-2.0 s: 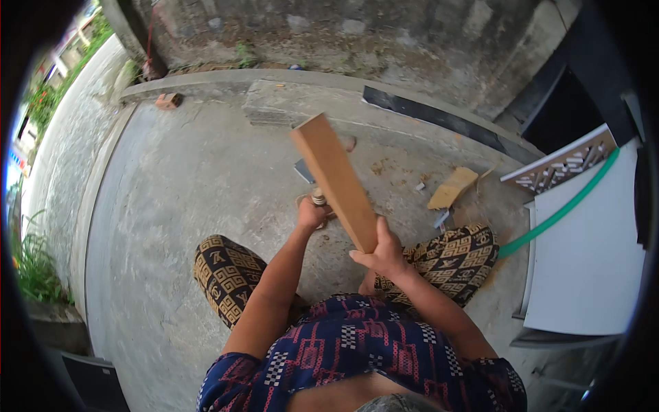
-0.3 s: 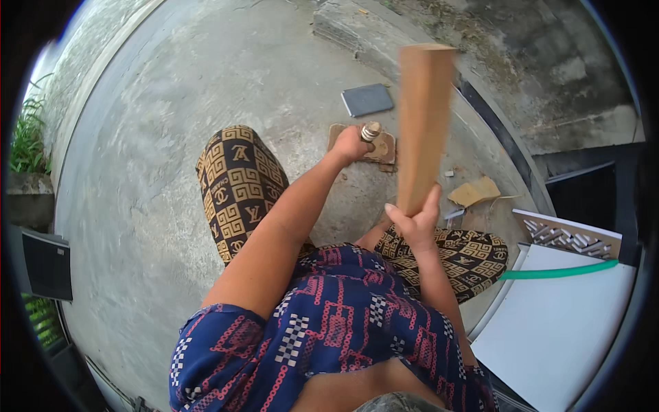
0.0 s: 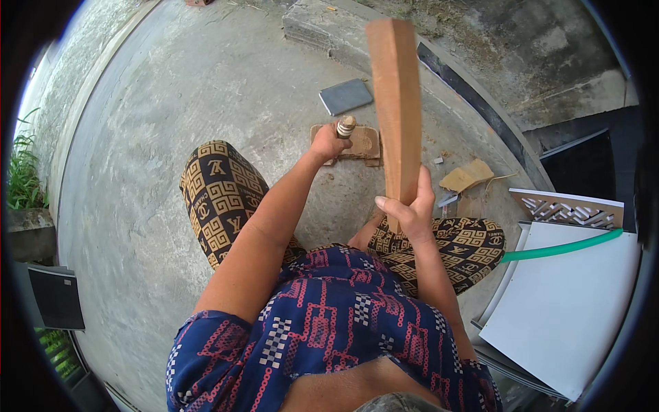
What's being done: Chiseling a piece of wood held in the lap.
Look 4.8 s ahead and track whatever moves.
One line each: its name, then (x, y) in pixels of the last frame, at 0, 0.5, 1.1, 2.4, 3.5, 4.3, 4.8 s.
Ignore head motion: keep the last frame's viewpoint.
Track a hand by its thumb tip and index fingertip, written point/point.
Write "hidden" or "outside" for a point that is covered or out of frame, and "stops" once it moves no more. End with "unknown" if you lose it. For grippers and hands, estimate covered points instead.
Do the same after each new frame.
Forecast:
long wooden mallet block: (397, 124) (359, 148) (396, 133) (385, 142) (363, 165) (361, 166) (358, 168)
chisel: (343, 132) (340, 129) (337, 125) (310, 123) (360, 161) stops
left hand: (350, 146)/(349, 127) (354, 143)/(352, 131) (346, 134)/(342, 131) (324, 115)/(318, 119) (312, 122)/(305, 98) (239, 262)/(234, 260) (250, 284)/(232, 276)
right hand: (383, 197)/(404, 166) (360, 205)/(372, 180) (384, 187)/(392, 164) (370, 175)/(379, 163) (352, 196)/(364, 182) (364, 200)/(372, 183) (362, 205)/(367, 187)

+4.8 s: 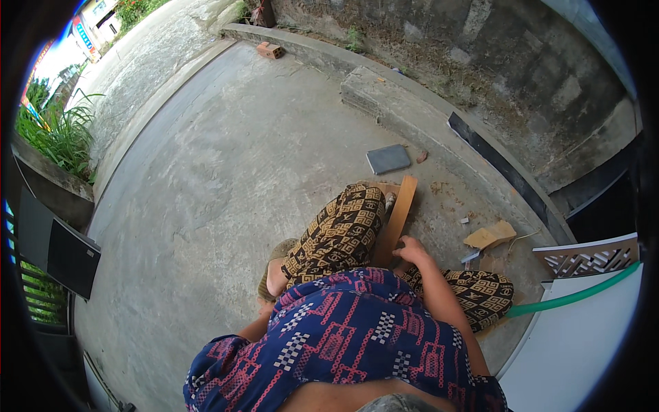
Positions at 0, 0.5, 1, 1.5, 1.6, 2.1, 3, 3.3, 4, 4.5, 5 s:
small black phone-like device: hidden hidden (257, 311) (289, 270) (292, 270) (283, 282) (299, 278) (293, 281) (294, 283) (298, 281) (303, 279)
left hand: (274, 309)/(259, 298) (285, 327)/(270, 318) (272, 307)/(268, 300) (306, 266)/(314, 251) (312, 268)/(318, 253) (303, 283)/(313, 277) (318, 281)/(326, 242) (308, 280)/(320, 234) (318, 270)/(315, 247) (310, 270)/(314, 246) (302, 302)/(322, 257)
right hand: (393, 253)/(400, 240) (397, 255)/(402, 242) (378, 243)/(381, 235) (348, 273)/(345, 266) (349, 272)/(347, 269) (357, 292)/(353, 291) (335, 283)/(322, 277) (330, 276)/(319, 269) (332, 275)/(325, 272) (325, 271)/(318, 270) (332, 274)/(328, 271)

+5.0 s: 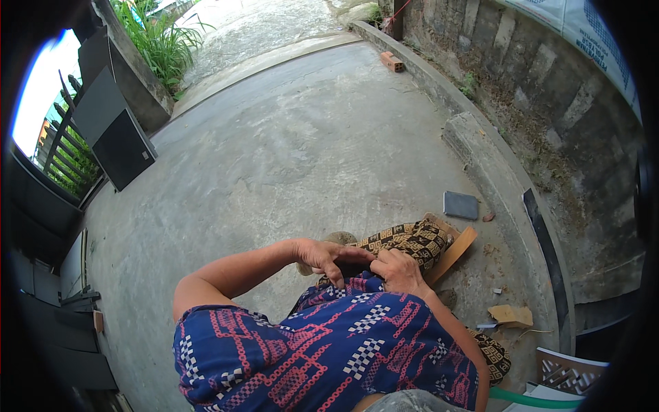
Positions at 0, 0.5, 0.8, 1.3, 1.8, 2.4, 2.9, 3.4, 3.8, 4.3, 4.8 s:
small black phone-like device: (351, 268) (367, 268) (378, 270) (359, 271) hidden hidden hidden hidden hidden hidden hidden
left hand: (341, 287)/(376, 257) (367, 279)/(371, 266) (369, 273)/(366, 258) (342, 282)/(353, 273) (350, 287)/(358, 279) (356, 283)/(365, 266) (371, 294)/(395, 268) (362, 282)/(362, 276) (351, 289)/(348, 283) (328, 299)/(331, 303) (308, 321)/(307, 312)
right hand: (377, 275)/(376, 271) (375, 275)/(371, 267) (376, 276)/(373, 262) (375, 279)/(373, 264) (374, 276)/(372, 269) (379, 282)/(376, 276) (379, 283)/(379, 282) (399, 262)/(396, 249) (391, 279)/(393, 271) (416, 258)/(416, 252) (453, 260)/(457, 260)

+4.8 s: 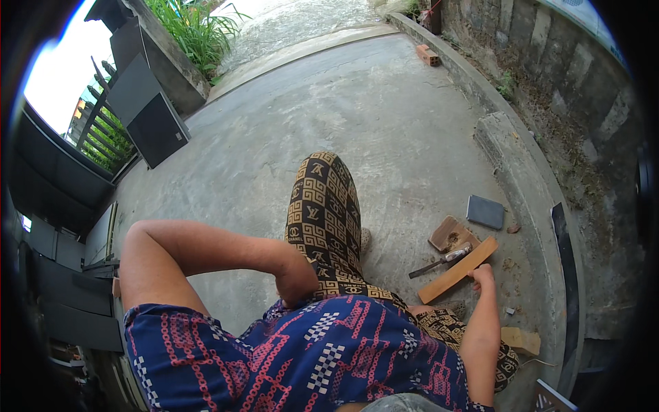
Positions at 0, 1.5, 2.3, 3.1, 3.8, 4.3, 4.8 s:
long wooden mallet block: (458, 271) (472, 264) (460, 276) (477, 275) stops
left hand: (291, 309)/(295, 300) (534, 361)/(544, 374) (442, 226)/(442, 229) (444, 231)/(446, 225) (327, 223)/(327, 231) (304, 232)/(306, 238) (308, 222)/(311, 227)
right hand: (469, 271)/(474, 272) (425, 265)/(445, 270) (437, 281)/(472, 285) (472, 268)/(470, 269) (484, 263)/(480, 266) stops

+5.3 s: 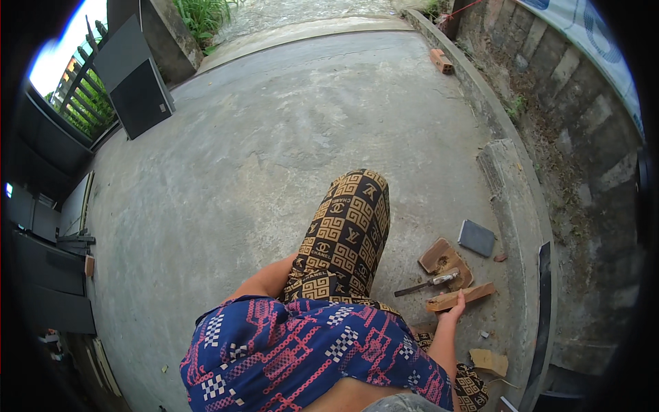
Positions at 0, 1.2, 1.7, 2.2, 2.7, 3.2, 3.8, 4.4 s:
long wooden mallet block: (460, 298) (459, 299) (460, 301) (476, 297) (542, 328) (537, 335) (539, 319) (538, 321)
chisel: (428, 283) (428, 283) (428, 283) (428, 283) (428, 283) (428, 283) (442, 278) (468, 241)
left hand: (297, 218)/(300, 222) (320, 190)/(322, 195) (321, 182)/(323, 187) (331, 169)/(332, 173) (462, 199)/(456, 197) (416, 268)/(419, 261) (438, 287)/(440, 273) (471, 240)/(468, 237)
right hand: (462, 290)/(456, 290) (458, 291)/(452, 291) (459, 295)/(454, 294) (482, 287)/(474, 284) (540, 347)/(534, 320) (547, 355)/(539, 323) (543, 343)/(530, 316) (542, 341)/(528, 319)

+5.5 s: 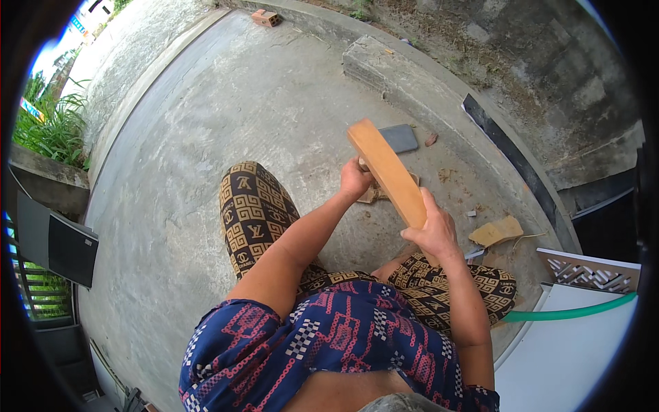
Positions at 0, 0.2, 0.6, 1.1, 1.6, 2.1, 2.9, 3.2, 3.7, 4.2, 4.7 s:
long wooden mallet block: (393, 180) (403, 155) (397, 159) (424, 168) (432, 171) (407, 176) (398, 194) (417, 181) (413, 184) (404, 195) (425, 181)
chisel: (364, 166) (368, 165) (363, 164) (350, 166) (385, 176) (386, 173) (368, 165) (362, 162) (384, 177) (380, 168) (376, 158)
left hand: (378, 171)/(370, 159) (380, 169)/(370, 158) (377, 168)/(368, 157) (359, 158)/(354, 158) (388, 186)/(387, 170) (390, 184)/(391, 166) (383, 178)/(383, 165) (372, 169)/(370, 159) (385, 188)/(392, 172) (384, 181)/(390, 164) (377, 169)/(379, 157)
right hand: (408, 230)/(425, 184) (405, 222)/(431, 174) (405, 224)/(427, 177) (416, 214)/(430, 183) (422, 221)/(438, 186) (407, 231)/(430, 194) (408, 238)/(423, 205) (411, 228)/(426, 199) (415, 238)/(432, 204) (410, 241)/(429, 206) (418, 227)/(433, 201)

